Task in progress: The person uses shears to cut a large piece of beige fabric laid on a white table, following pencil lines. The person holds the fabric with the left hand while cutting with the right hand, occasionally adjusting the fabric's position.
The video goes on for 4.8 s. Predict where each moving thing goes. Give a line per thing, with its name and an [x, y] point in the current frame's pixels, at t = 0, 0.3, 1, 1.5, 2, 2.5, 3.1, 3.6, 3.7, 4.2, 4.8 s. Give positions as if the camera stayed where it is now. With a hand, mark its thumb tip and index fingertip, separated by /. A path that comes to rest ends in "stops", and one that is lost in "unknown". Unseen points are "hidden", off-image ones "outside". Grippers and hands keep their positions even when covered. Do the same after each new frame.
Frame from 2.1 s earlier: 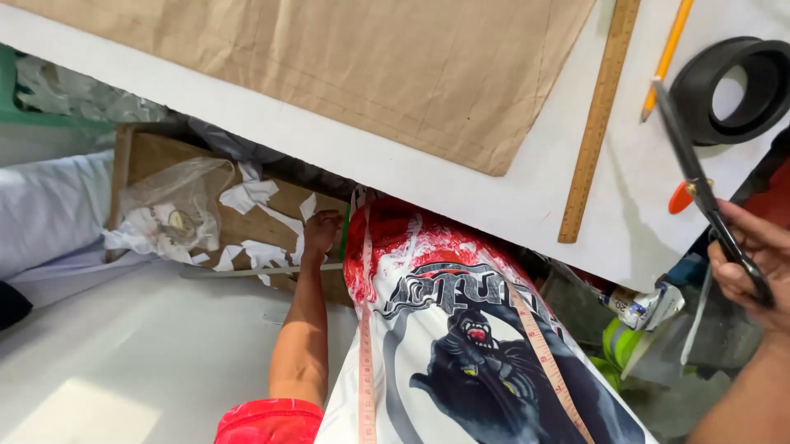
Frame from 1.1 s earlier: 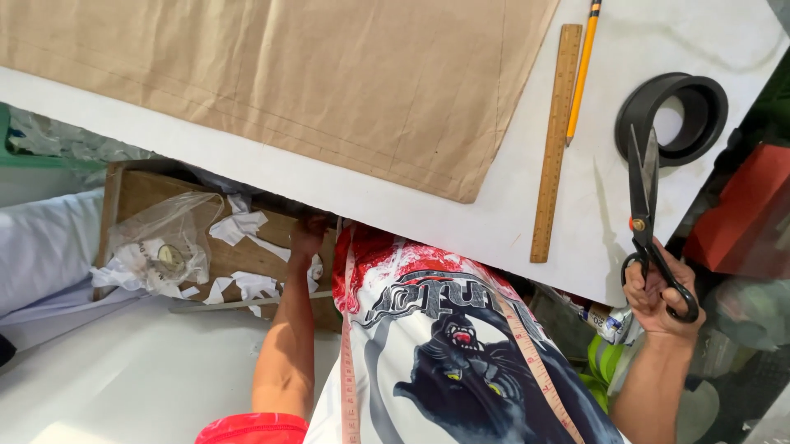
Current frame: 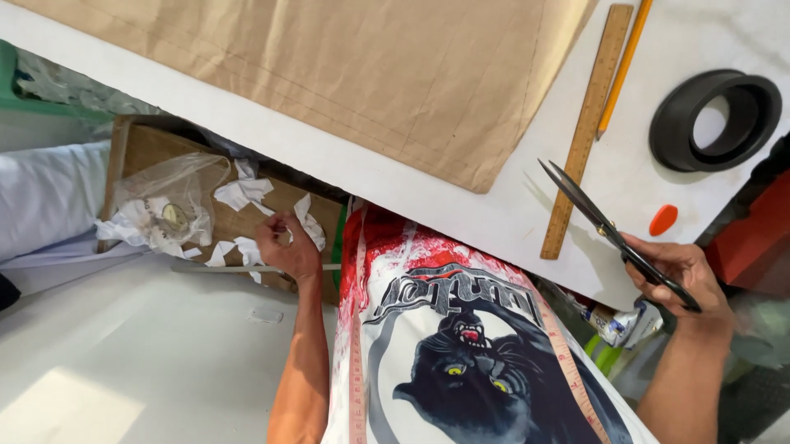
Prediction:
black tailor's shears: [610, 231] [615, 230] [591, 217] [582, 219] [572, 217] [568, 215] [566, 211] stops
left hand: [280, 215]/[283, 219] [351, 195]/[345, 197] [488, 190]/[446, 183] [485, 176]/[465, 191] [487, 173]/[469, 189] [454, 187]/[453, 183] [438, 179]/[417, 157] [432, 169]/[417, 152] [430, 169]/[417, 152] [420, 166]/[417, 151] [444, 170]/[413, 153]
right hand: [688, 268]/[626, 238] [661, 296]/[631, 236] [638, 276]/[610, 222] [633, 276]/[601, 224] [626, 273]/[590, 225] [625, 265]/[588, 220] [626, 264]/[595, 217] [619, 265]/[588, 216] [620, 267]/[588, 217] [621, 266]/[589, 218] [616, 264]/[580, 214]

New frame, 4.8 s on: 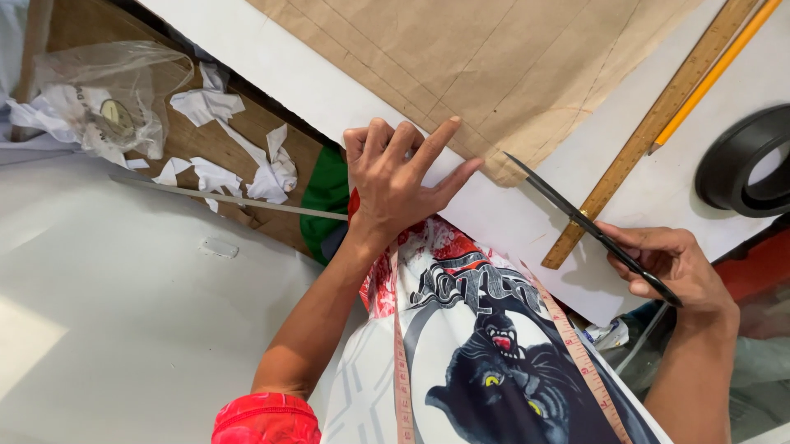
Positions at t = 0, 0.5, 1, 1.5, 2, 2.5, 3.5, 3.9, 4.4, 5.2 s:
black tailor's shears: [583, 222] [585, 221] [582, 221] [579, 221] [577, 220] [575, 216] [571, 208] [566, 206] [560, 201] [557, 198]
right hand: [629, 290]/[601, 227] [626, 290]/[612, 231] [623, 289]/[610, 234] [617, 288]/[602, 229] [610, 283]/[602, 228] [608, 281]/[599, 224] [607, 277]/[594, 217] [596, 270]/[589, 213] [592, 267]/[588, 209] [590, 265]/[584, 205]

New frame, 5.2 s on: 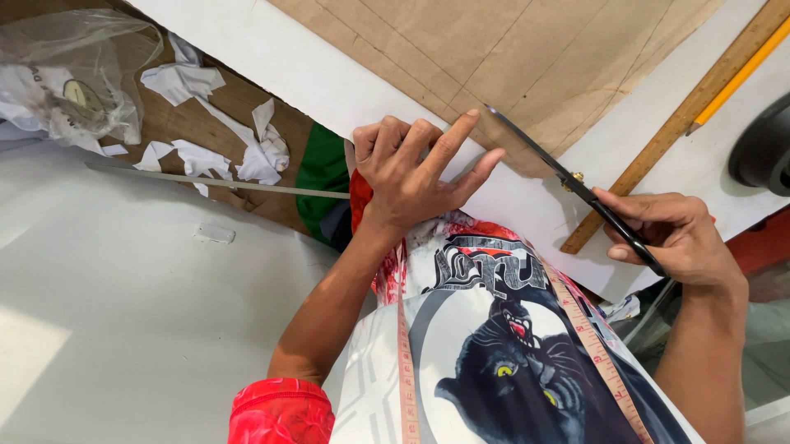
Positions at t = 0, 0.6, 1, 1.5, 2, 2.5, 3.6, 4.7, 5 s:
black tailor's shears: [574, 185] [581, 193] [705, 250] [629, 234] [633, 213] [636, 209] [650, 228] [637, 234] [637, 235]
left hand: [503, 146]/[473, 116] [505, 148]/[476, 123] [500, 288]/[492, 278] outside [192, 22]/[220, 43] outside outside outside outside/[126, 0]
right hand: [609, 256]/[603, 193] [617, 268]/[611, 207] [649, 316]/[689, 250] [546, 256]/[601, 246] [552, 212]/[603, 231] [559, 199]/[603, 229] [568, 202]/[609, 242] [562, 207]/[601, 246] [562, 211]/[600, 246]

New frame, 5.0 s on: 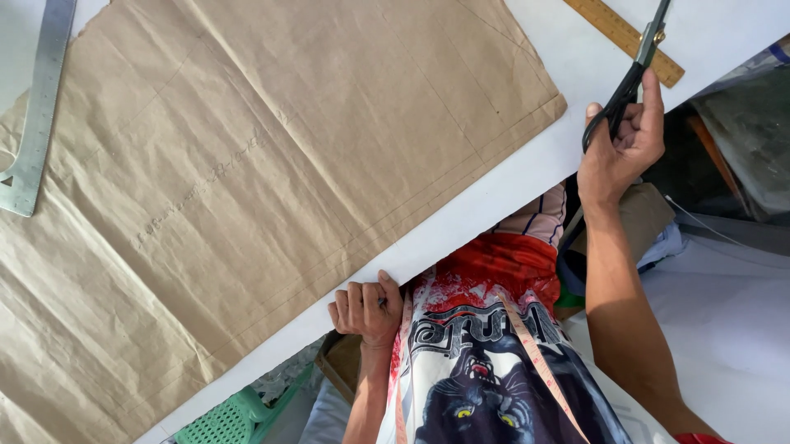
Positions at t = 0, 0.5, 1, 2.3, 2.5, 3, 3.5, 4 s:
black tailor's shears: [650, 42] [647, 42] [635, 44] [657, 211] [563, 190] [591, 106] [584, 202] [580, 187]
left hand: [377, 270]/[378, 300] [377, 271]/[379, 301] [377, 271]/[379, 302] [375, 272]/[377, 303] [374, 273]/[376, 304] [381, 273]/[384, 303] [462, 152]/[461, 131] [502, 121]/[499, 87]
right hand: [600, 102]/[648, 76] [598, 104]/[647, 78] [593, 105]/[639, 74] [681, 273]/[678, 212] [600, 243]/[593, 209] [588, 164]/[576, 159] [610, 267]/[601, 224] [610, 249]/[600, 204]

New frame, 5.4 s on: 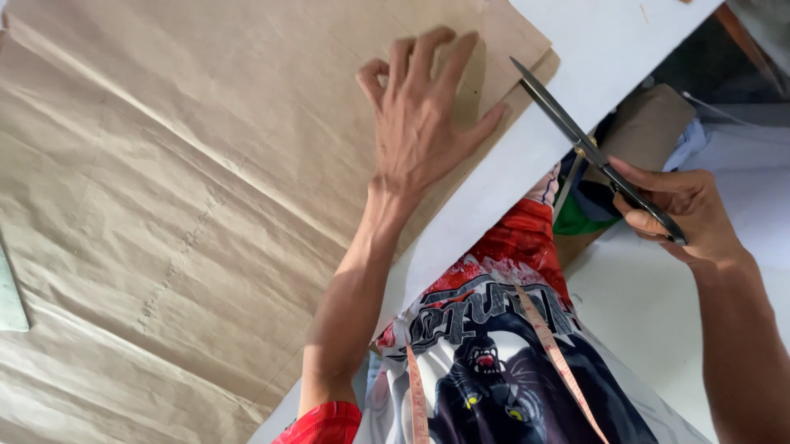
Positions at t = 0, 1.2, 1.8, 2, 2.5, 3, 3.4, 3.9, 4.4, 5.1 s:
black tailor's shears: [588, 148] [590, 157] [584, 154] [583, 160] [606, 174] [600, 188] [598, 191] [572, 170] [575, 157] [573, 151]
large beige pattern sheet: [204, 216] [204, 216] [204, 216] [207, 216] [205, 207] [207, 188] [207, 197] [211, 194] stops
left hand: [506, 107]/[470, 46] [476, 99]/[487, 54] [492, 98]/[483, 80] [491, 96]/[489, 104] [495, 98]/[489, 104] [478, 111]/[466, 128] [470, 115]/[457, 135] [492, 109]/[490, 100] [495, 110]/[492, 88] [493, 109]/[496, 89]
right hand: [625, 220]/[613, 167] [633, 224]/[616, 174] [624, 214]/[609, 170] [618, 223]/[605, 174] [640, 256]/[631, 197] [628, 269]/[626, 209] [624, 269]/[621, 210] [605, 241]/[593, 189] [611, 224]/[597, 172] [608, 217]/[600, 162]

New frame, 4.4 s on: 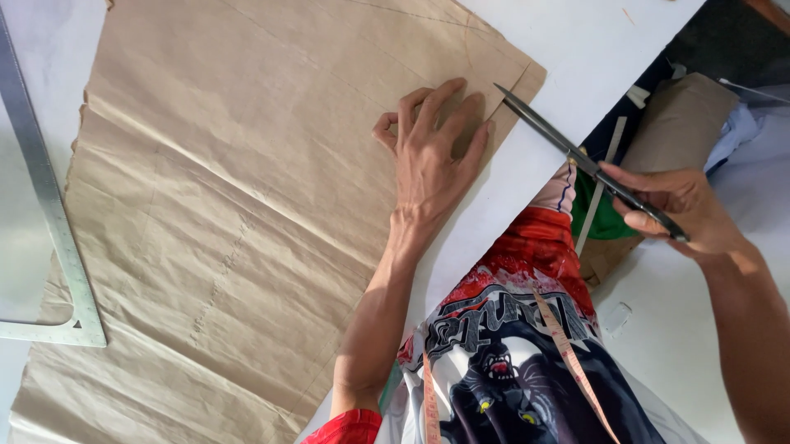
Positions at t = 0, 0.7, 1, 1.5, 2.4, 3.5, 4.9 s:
black tailor's shears: [580, 159] [579, 153] [584, 152] [583, 151] [580, 158] [557, 159] [511, 156]
left hand: [487, 124]/[481, 104] [484, 123]/[484, 105] [485, 121]/[482, 106] [482, 120]/[481, 108] [478, 121]/[479, 111] [448, 93]/[447, 76] [453, 80]/[454, 65]
right hand: [624, 223]/[606, 172] [622, 216]/[608, 162] [627, 212]/[610, 158] [629, 213]/[613, 160] [615, 217]/[603, 166] [592, 219]/[579, 174] [517, 226]/[527, 177]

